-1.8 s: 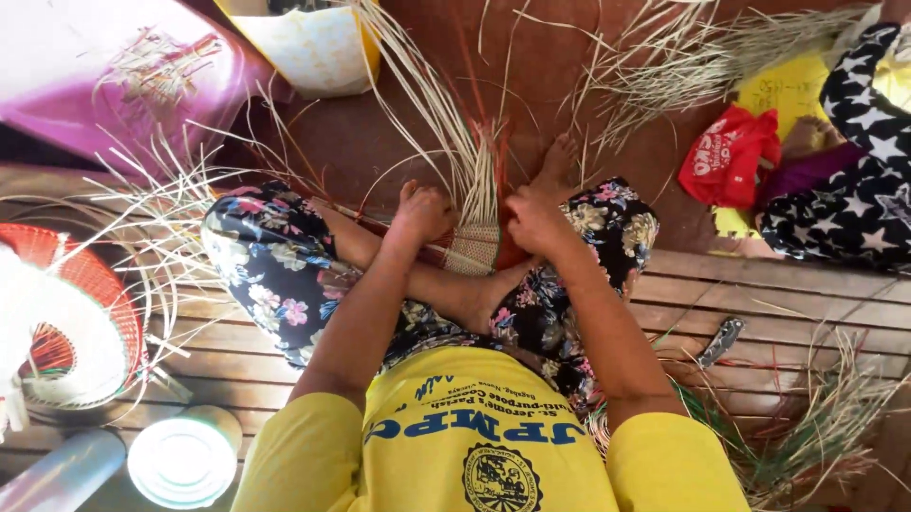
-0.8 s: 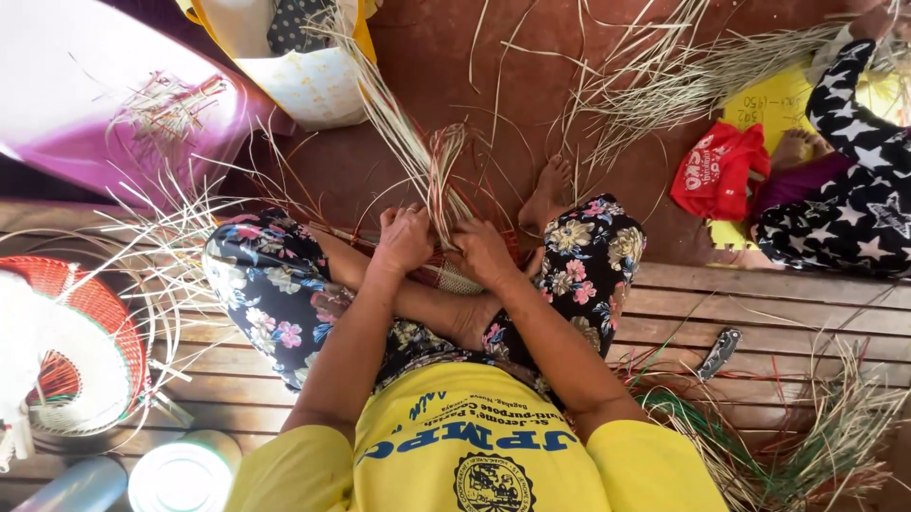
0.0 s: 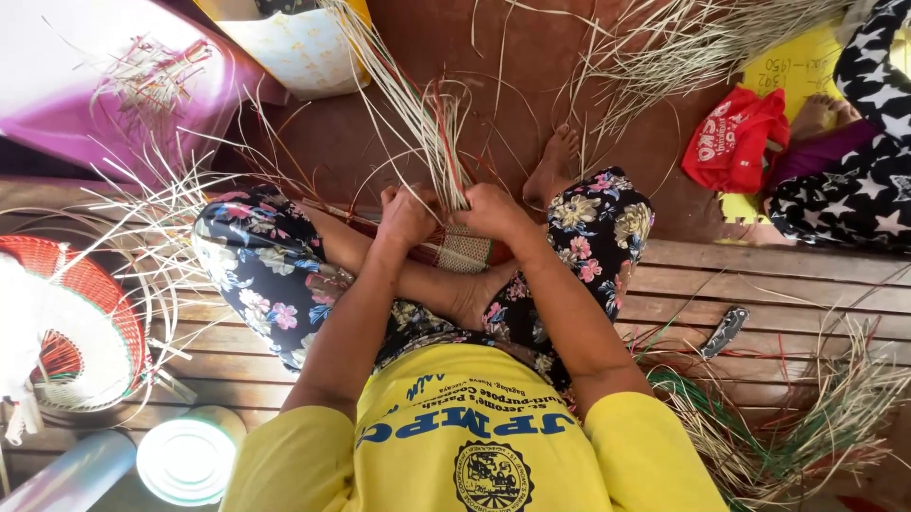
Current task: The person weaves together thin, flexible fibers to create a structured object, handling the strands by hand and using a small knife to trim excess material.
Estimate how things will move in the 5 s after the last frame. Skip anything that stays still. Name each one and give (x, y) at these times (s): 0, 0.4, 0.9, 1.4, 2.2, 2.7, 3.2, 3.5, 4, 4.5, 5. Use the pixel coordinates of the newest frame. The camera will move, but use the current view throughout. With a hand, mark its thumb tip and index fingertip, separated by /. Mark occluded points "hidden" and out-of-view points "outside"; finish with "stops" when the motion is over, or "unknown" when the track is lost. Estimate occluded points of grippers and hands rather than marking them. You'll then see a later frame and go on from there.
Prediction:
right hand: (443, 216)/(474, 219) (446, 229)/(465, 224) (448, 209)/(470, 213) (452, 234)/(472, 234) (453, 227)/(476, 226) (449, 200)/(475, 210) (461, 237)/(478, 234) (453, 205)/(475, 211) (457, 214)/(467, 216) (455, 214)/(477, 219) (464, 220)/(482, 217)

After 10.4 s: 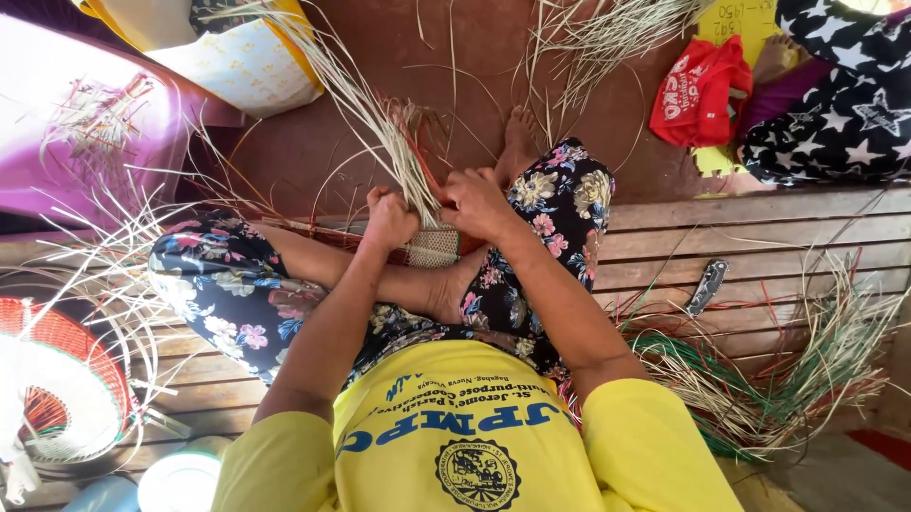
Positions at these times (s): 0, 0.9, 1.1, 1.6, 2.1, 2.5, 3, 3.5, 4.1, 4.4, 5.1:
left hand: (416, 215)/(408, 220) (423, 212)/(410, 219) (425, 218)/(415, 217) (420, 215)/(412, 218) (436, 219)/(425, 219) (424, 214)/(418, 214) (435, 217)/(423, 213) stops
right hand: (439, 215)/(455, 212) (443, 218)/(454, 213) (451, 223)/(461, 217) (439, 207)/(456, 206) (439, 198)/(454, 198) (450, 200)/(464, 200) (449, 208)/(467, 204) (446, 207)/(457, 206) (441, 189)/(453, 189) (453, 218)/(467, 214) (454, 208)/(466, 205)

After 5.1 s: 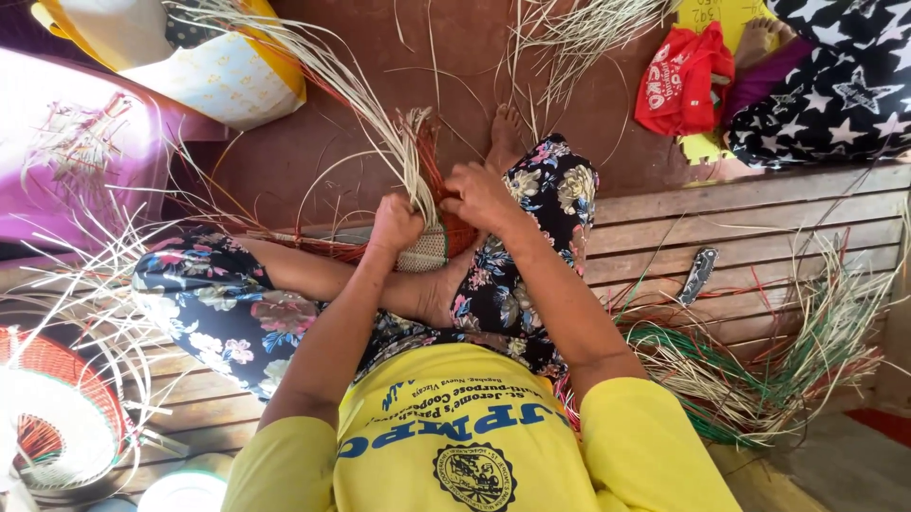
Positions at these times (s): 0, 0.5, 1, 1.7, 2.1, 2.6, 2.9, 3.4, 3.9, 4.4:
left hand: (428, 214)/(417, 220) (432, 210)/(425, 214) (425, 206)/(418, 211) (433, 204)/(422, 212) (439, 209)/(420, 212) (431, 208)/(419, 214) (434, 201)/(432, 207) (433, 203)/(426, 205) stops
right hand: (441, 208)/(454, 205) (438, 191)/(447, 190) (452, 219)/(467, 213) (449, 203)/(453, 203) (444, 201)/(456, 198) (445, 198)/(457, 199) (448, 210)/(459, 207) (448, 184)/(451, 179) (448, 201)/(454, 196) (443, 178)/(447, 179)

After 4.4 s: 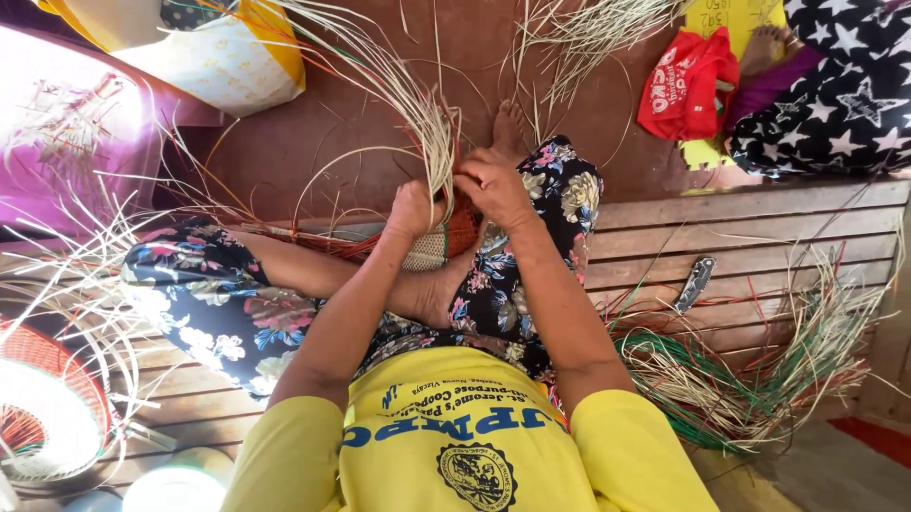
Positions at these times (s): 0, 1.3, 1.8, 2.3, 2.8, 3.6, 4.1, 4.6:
left hand: (439, 199)/(430, 202) (441, 195)/(432, 202) (433, 208)/(429, 207) (422, 178)/(419, 175) (415, 168)/(406, 158) (442, 162)/(443, 129) (470, 127)/(459, 38) (411, 38)/outside
right hand: (452, 181)/(455, 182) (460, 217)/(458, 205) (456, 179)/(460, 180) (395, 201)/(424, 147) (422, 209)/(440, 166) (437, 233)/(428, 215) (456, 233)/(447, 206) (505, 276)/(497, 266)

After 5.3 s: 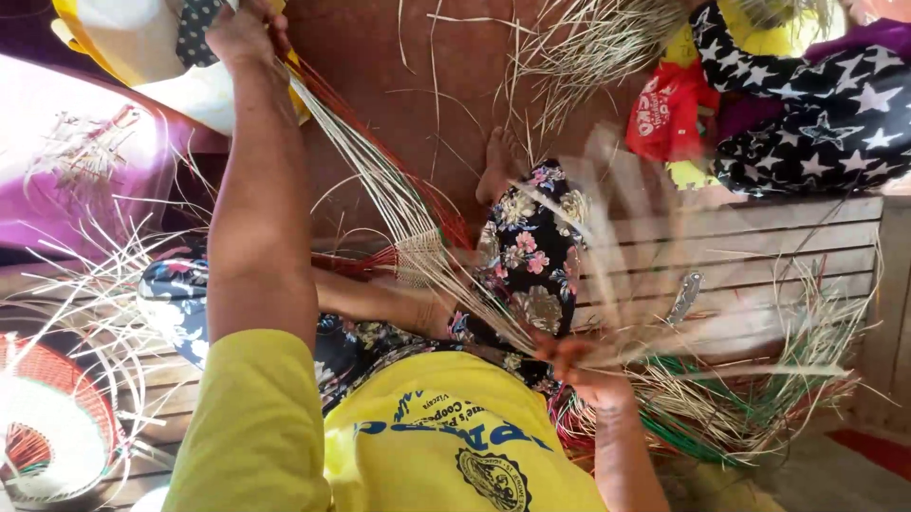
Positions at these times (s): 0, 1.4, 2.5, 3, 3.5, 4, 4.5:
left hand: (259, 9)/(253, 2) (379, 220)/(372, 213) (404, 235)/(392, 234) (406, 229)/(396, 230) (407, 223)/(396, 229) (313, 29)/(307, 42) (397, 116)/(396, 100)
right hand: (563, 374)/(564, 379) (459, 212)/(456, 212) (448, 218)/(443, 194) (449, 217)/(443, 194) (450, 215)/(446, 204) (449, 212)/(446, 203) (453, 206)/(451, 201)

